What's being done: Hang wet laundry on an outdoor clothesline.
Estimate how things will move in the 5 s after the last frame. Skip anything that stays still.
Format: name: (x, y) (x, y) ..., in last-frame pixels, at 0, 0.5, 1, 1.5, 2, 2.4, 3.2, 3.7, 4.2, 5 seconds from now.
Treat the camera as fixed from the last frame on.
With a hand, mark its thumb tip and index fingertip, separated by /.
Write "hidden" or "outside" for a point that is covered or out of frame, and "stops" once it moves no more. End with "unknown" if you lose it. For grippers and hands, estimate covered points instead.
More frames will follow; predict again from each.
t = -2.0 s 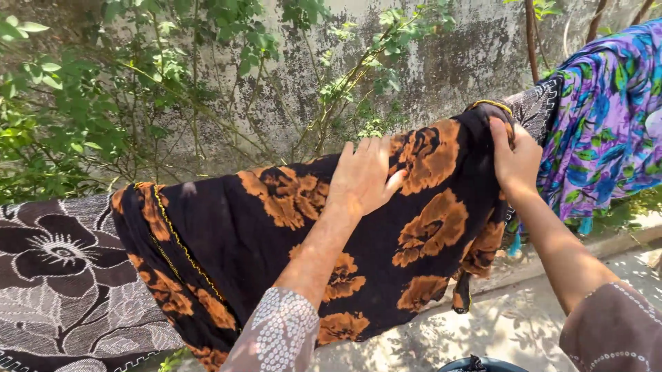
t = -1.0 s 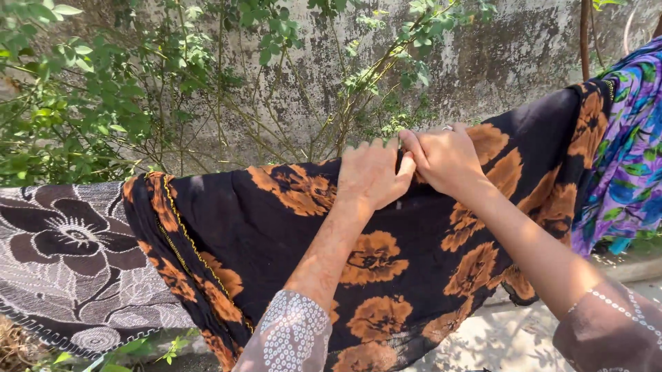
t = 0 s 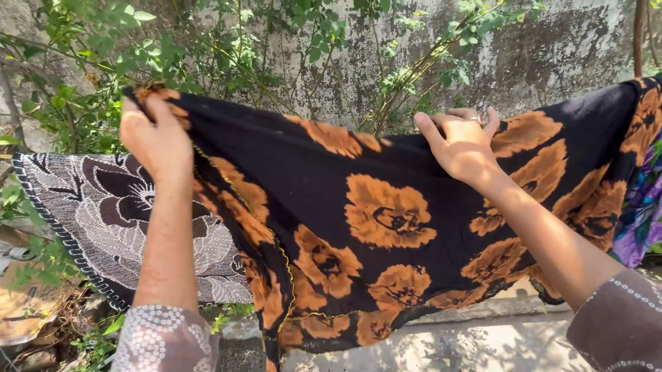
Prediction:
black cloth with orange flowers: (388, 217) (396, 230) (404, 227) (414, 229) (416, 232) (411, 236) (409, 240) (473, 228) stops
left hand: (160, 98)/(171, 104) (151, 128)/(123, 128) (396, 144)/(385, 129) (489, 153)/(459, 145) (489, 170)/(447, 160) (487, 166)/(445, 166) (482, 170)/(445, 175) (528, 335)/(545, 297) outside outside
right hand: (420, 123)/(427, 128) (442, 119)/(451, 120) (450, 89)/(469, 83) (550, 116)/(570, 123) (538, 91)/(552, 96) (484, 266)/(503, 272) outside/(459, 348) outside outside outside

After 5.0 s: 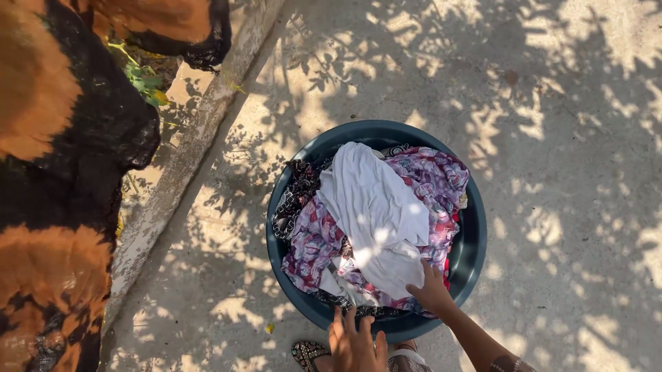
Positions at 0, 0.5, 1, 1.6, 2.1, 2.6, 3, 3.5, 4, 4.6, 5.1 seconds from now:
white trousers: (374, 215) (371, 222) (363, 268) (367, 234) (355, 333) (352, 330) (351, 296) (357, 287) (300, 313) outside outside
left hand: (381, 337)/(369, 317) (376, 331)/(367, 317) (363, 305)/(362, 293) (306, 324)/(311, 309) outside outside outside/(228, 364) outside outside unknown
right hand: (409, 282)/(421, 263) (394, 285)/(404, 276) (431, 330)/(412, 321) (425, 314)/(393, 282) outside/(454, 273) unknown

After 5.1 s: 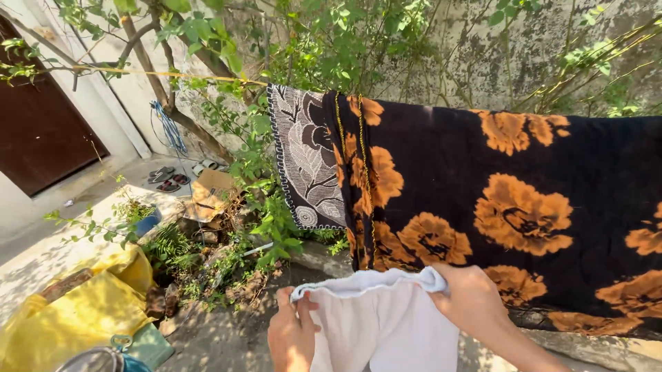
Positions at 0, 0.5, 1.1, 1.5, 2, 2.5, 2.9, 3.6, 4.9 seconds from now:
white trousers: (378, 325) (321, 263) (302, 254) (254, 231) (208, 167) (178, 132) (125, 77) (197, 109) (178, 109)
left hand: (303, 301)/(299, 296) (258, 248)/(234, 234) (243, 242)/(217, 222) (205, 216)/(182, 199) (170, 143)/(156, 125) (154, 100)/(133, 84) (118, 57)/(60, 31) (169, 63)/(176, 65) (100, 25)/(101, 31)
right hand: (430, 293)/(432, 278) (350, 193)/(361, 181) (324, 186)/(336, 171) (274, 174)/(281, 160) (254, 144)/(258, 125) (238, 105)/(247, 105) (172, 59)/(154, 17) (220, 56)/(229, 53) (228, 78)/(251, 88)

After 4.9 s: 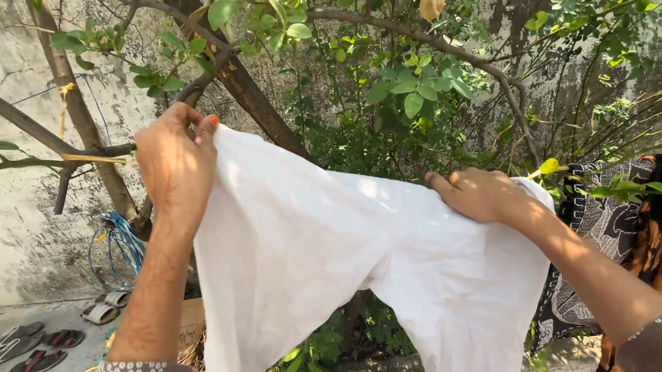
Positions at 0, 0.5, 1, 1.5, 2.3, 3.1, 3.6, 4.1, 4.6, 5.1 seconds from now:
white trousers: (367, 243) (378, 253) (390, 243) (408, 264) (409, 259) (408, 262) (401, 264) (406, 265) (407, 270) (408, 270)
thin leafy branch: (610, 189) (610, 189) (610, 189) (610, 189) (661, 157) (654, 160) (624, 183) (602, 176) (638, 189) (636, 195)
left hand: (214, 115)/(203, 124) (365, 188)/(359, 174) (428, 189)/(392, 183) (450, 186)/(427, 197) (445, 202)/(416, 210) (439, 205)/(411, 214) stops
right hand: (434, 181)/(442, 189) (436, 179)/(439, 188) (449, 165)/(460, 183) (549, 189)/(552, 176) (538, 158)/(533, 165) (520, 156)/(517, 164) (507, 135)/(505, 143) (553, 133)/(555, 134) (630, 162)/(629, 154) (631, 172)/(628, 168)

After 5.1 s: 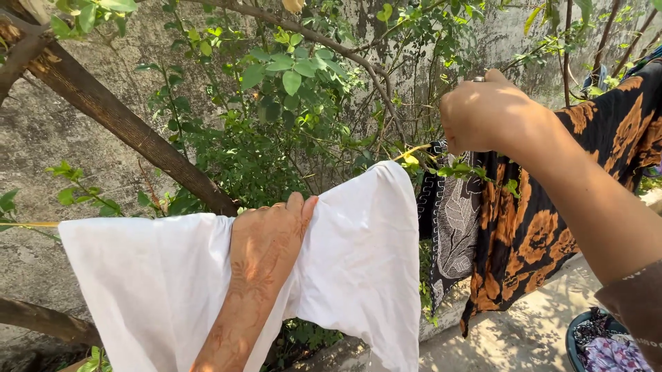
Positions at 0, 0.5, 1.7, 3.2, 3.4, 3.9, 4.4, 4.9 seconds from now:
white trousers: (295, 279) (290, 278) (299, 281) (290, 296) stops
thin leafy branch: (460, 170) (433, 198) (408, 172) (420, 203) (422, 205) (421, 204) (439, 202) (446, 183)
left hand: (315, 203)/(289, 219) (315, 209)/(289, 224) (322, 220)/(296, 235) (318, 228)/(293, 242) (319, 228)/(293, 242) (318, 231)/(292, 245) (319, 229)/(293, 243) (319, 236)/(293, 250)
right hand: (459, 148)/(457, 144) (437, 189)/(442, 182) (407, 174)/(413, 173) (429, 182)/(423, 181) (430, 185)/(422, 184) (450, 174)/(441, 162) (456, 199)/(459, 196) (461, 175)/(462, 190)

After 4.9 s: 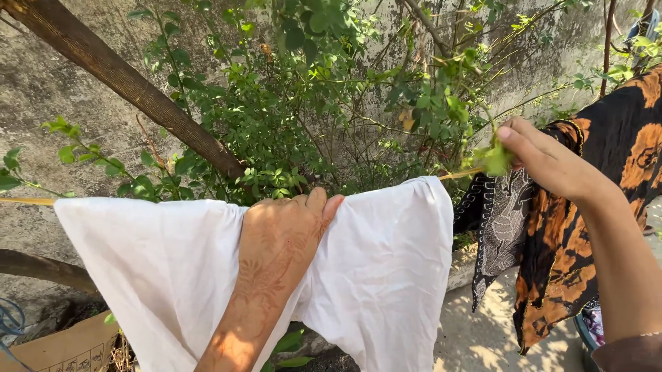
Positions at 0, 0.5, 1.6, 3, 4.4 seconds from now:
white trousers: (308, 271) (297, 267) (314, 239) (264, 247) (292, 228)
thin leafy branch: (489, 145) (536, 37) stops
left hand: (341, 204)/(311, 218) (329, 193)/(300, 207) (316, 164)/(279, 193) outside (373, 191)/(354, 140)
right hand: (502, 135)/(499, 153) (523, 131)/(478, 129) (422, 143)/(435, 141) (423, 158)/(424, 170) (384, 197)/(423, 152)

